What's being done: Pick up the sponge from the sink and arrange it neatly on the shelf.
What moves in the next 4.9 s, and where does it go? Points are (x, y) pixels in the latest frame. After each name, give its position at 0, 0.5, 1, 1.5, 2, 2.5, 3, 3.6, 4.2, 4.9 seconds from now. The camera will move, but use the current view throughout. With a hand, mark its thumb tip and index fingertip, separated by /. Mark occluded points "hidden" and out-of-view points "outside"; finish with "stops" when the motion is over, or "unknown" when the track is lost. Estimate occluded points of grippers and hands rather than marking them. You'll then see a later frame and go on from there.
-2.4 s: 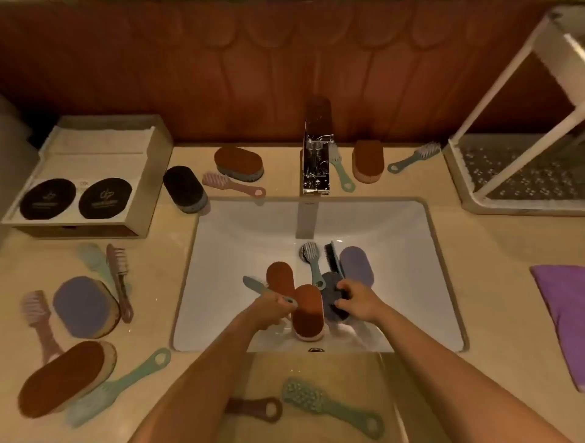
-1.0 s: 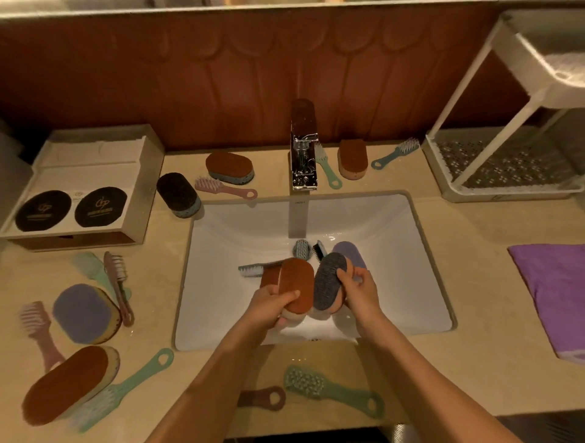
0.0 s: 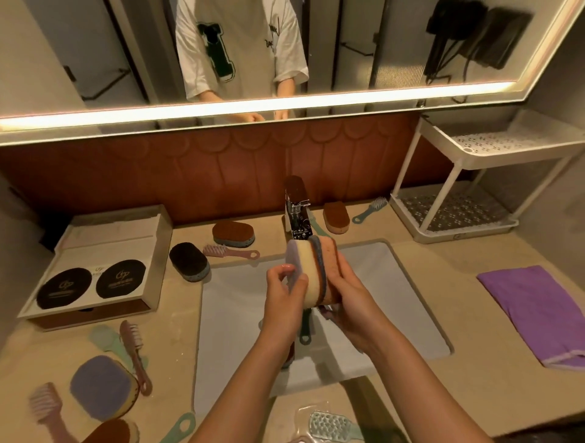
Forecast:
yellow sponge with brown and purple faces: (303, 271) (339, 233) (443, 153) (498, 107) (464, 129) (453, 127) stops
orange sponge with dark gray face: (326, 269) (368, 231) (473, 151) (521, 107) (483, 127) (471, 124) stops
blue sponge with brown face: (289, 356) (289, 356) (289, 356) (289, 356) (289, 356) (289, 356) (289, 356) (289, 356) (289, 356) (282, 335)
left hand: (304, 272)/(295, 262) (342, 233)/(335, 212) (459, 149)/(435, 126) (519, 112)/(492, 89) (481, 133)/(462, 118) (465, 120)/(449, 115) (462, 120)/(446, 117) (455, 186)/(445, 186) (322, 302)/(319, 303) (297, 355)/(281, 326)
right hand: (323, 259)/(323, 240) (350, 246)/(360, 217) (465, 162)/(464, 135) (518, 118)/(514, 98) (482, 139)/(479, 116) (466, 132)/(464, 117) (465, 129)/(477, 122) (455, 175)/(452, 178) (354, 286)/(352, 289) (337, 330)/(331, 307)

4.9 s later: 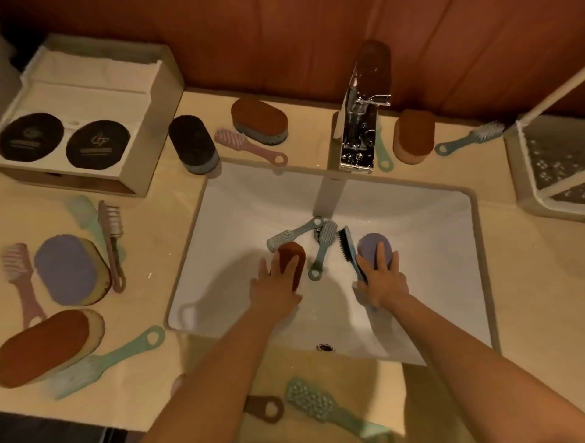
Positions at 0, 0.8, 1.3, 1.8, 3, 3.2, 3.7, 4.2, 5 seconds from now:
blue sponge with brown face: (290, 263) (292, 274) (321, 280) (334, 287) outside outside outside outside outside
orange sponge with purple and brown faces: (375, 253) (370, 276) (349, 289) (365, 294) outside outside outside outside outside
left hand: (299, 292)/(291, 254) (300, 294)/(292, 261) (323, 271)/(319, 259) (336, 280)/(333, 261) outside unknown
right hand: (355, 281)/(358, 251) (356, 272)/(352, 277) (354, 276)/(346, 270) (376, 289)/(371, 260) outside unknown

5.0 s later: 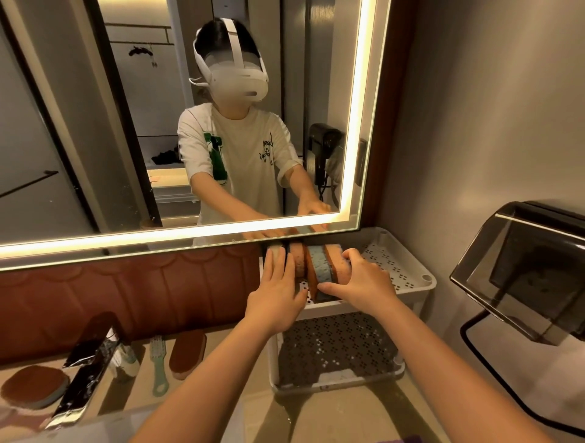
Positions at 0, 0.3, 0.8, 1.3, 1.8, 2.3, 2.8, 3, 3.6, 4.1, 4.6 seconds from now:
blue sponge with brown face: (318, 270) (317, 275) (313, 257) stops
orange sponge with purple and brown faces: (339, 263) (336, 265) (330, 252) (330, 254) (331, 260) stops
blue sponge with brown and dark faces: (35, 386) (35, 386) (35, 386) (35, 386) (35, 386) (35, 386) (35, 386) (35, 386) (43, 382) (36, 394) outside
orange sponge with brown and purple faces: (187, 353) (187, 353) (187, 353) (187, 353) (187, 353) (187, 353) (187, 353) (187, 353) (188, 348) (185, 351) (131, 439)
left hand: (307, 283)/(290, 247) (304, 292)/(286, 254) (308, 292)/(287, 251) (307, 291)/(290, 250) (258, 320)/(265, 294) outside outside (16, 429)/(21, 431) (60, 389)/(63, 366) (46, 373)/(30, 378) outside
right hand: (315, 282)/(338, 254) (315, 286)/(334, 253) (308, 265)/(331, 237) (314, 270)/(335, 250) (263, 300)/(262, 285) (129, 439)/(127, 434) (138, 410)/(143, 399) (154, 384)/(165, 367) (169, 373)/(176, 352) (168, 374)/(175, 362) (120, 430)/(153, 402)

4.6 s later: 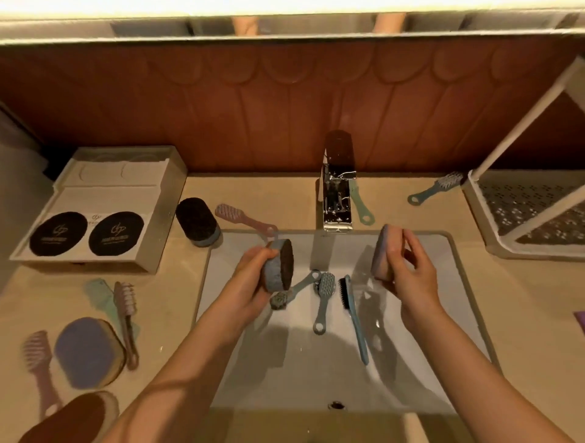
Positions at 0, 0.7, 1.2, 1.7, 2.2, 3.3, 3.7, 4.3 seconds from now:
blue sponge with brown and dark faces: (279, 265) (313, 324) (311, 329) (393, 300) (550, 242) outside outside outside
orange sponge with brown and purple faces: (388, 253) (333, 326) (330, 333) (441, 319) outside outside outside outside
left hand: (276, 252)/(276, 244) (317, 305)/(309, 292) (322, 316)/(310, 301) (392, 275)/(407, 279) (555, 212)/(503, 175) outside outside outside
right hand: (388, 243)/(403, 228) (342, 306)/(333, 290) (334, 313)/(325, 289) (430, 288)/(407, 263) outside/(577, 215) outside outside outside

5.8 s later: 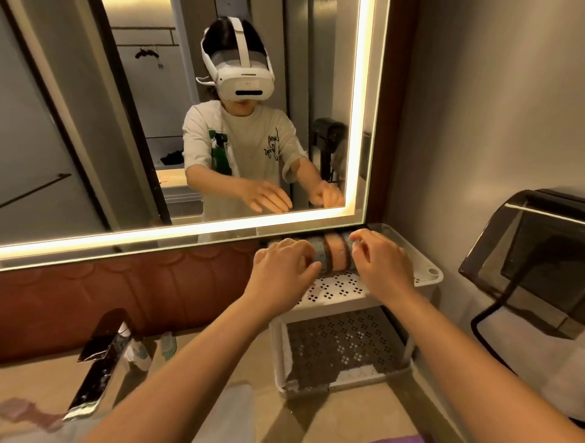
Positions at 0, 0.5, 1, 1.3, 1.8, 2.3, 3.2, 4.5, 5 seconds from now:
left hand: (321, 259)/(316, 249) (114, 412)/(131, 383) outside outside outside outside outside outside outside
right hand: (354, 239)/(348, 237) (140, 374)/(136, 366) outside outside outside outside outside outside outside

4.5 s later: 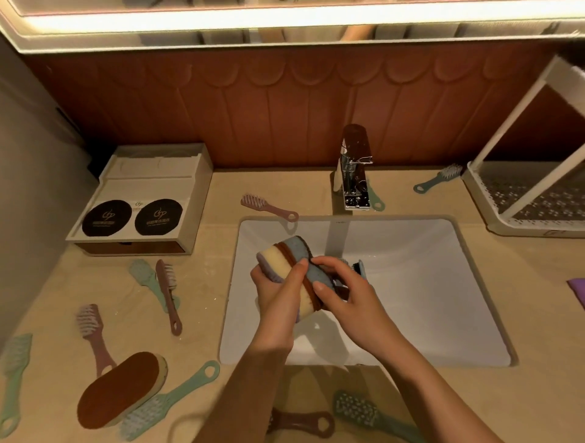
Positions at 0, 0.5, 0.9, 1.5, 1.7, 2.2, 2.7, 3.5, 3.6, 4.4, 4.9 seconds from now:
yellow sponge with purple and brown faces: (286, 275) (374, 257) (491, 210) outside outside outside outside outside outside outside outside
blue sponge with black and brown faces: (309, 265) (396, 247) (544, 218) outside outside outside outside outside outside outside outside
left hand: (303, 259)/(274, 256) (360, 229)/(376, 242) (491, 201)/(449, 186) outside outside outside outside outside outside outside outside
right hand: (312, 281)/(308, 259) (377, 279)/(400, 233) (522, 215)/(543, 186) outside outside outside outside outside outside outside outside

